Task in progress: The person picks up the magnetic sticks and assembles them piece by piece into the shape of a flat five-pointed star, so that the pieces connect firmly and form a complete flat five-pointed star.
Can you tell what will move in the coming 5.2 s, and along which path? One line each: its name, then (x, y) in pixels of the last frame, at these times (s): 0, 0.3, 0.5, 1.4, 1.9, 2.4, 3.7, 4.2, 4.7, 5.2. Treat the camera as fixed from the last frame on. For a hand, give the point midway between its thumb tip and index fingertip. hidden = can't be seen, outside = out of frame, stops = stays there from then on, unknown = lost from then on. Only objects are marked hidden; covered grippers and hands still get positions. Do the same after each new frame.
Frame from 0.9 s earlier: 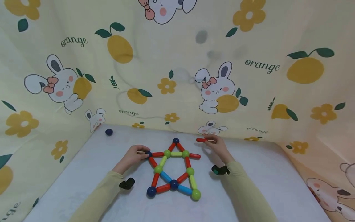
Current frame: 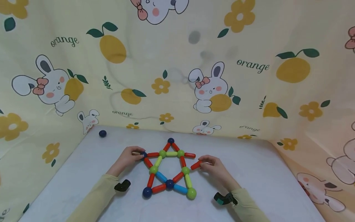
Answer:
red magnetic stick: (196, 165) (193, 166) (193, 166) (193, 165) (194, 163) (190, 150) (181, 150) (175, 153) stops
magnetic stick-and-ball star: (170, 168) (170, 168) (170, 168) (170, 168) (171, 167) (179, 166) (186, 171) (188, 171) stops
left hand: (147, 153) (147, 153) (147, 153) (147, 153) (148, 155) (157, 179) (159, 166) (162, 174) (124, 136) (109, 129)
right hand: (202, 161) (201, 162) (200, 161) (199, 180) (197, 187) (213, 164) (212, 183) (220, 172) stops

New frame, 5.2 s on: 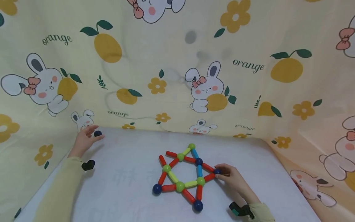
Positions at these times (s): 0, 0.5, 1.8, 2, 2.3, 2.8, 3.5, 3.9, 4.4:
dark blue magnetic ball: (98, 134) (103, 135) (152, 149) (156, 151) (157, 152) (160, 151) (163, 151) (163, 152) hidden
left hand: (104, 130) (108, 135) (157, 148) (160, 150) (162, 150) (163, 150) (166, 150) (166, 149) unknown

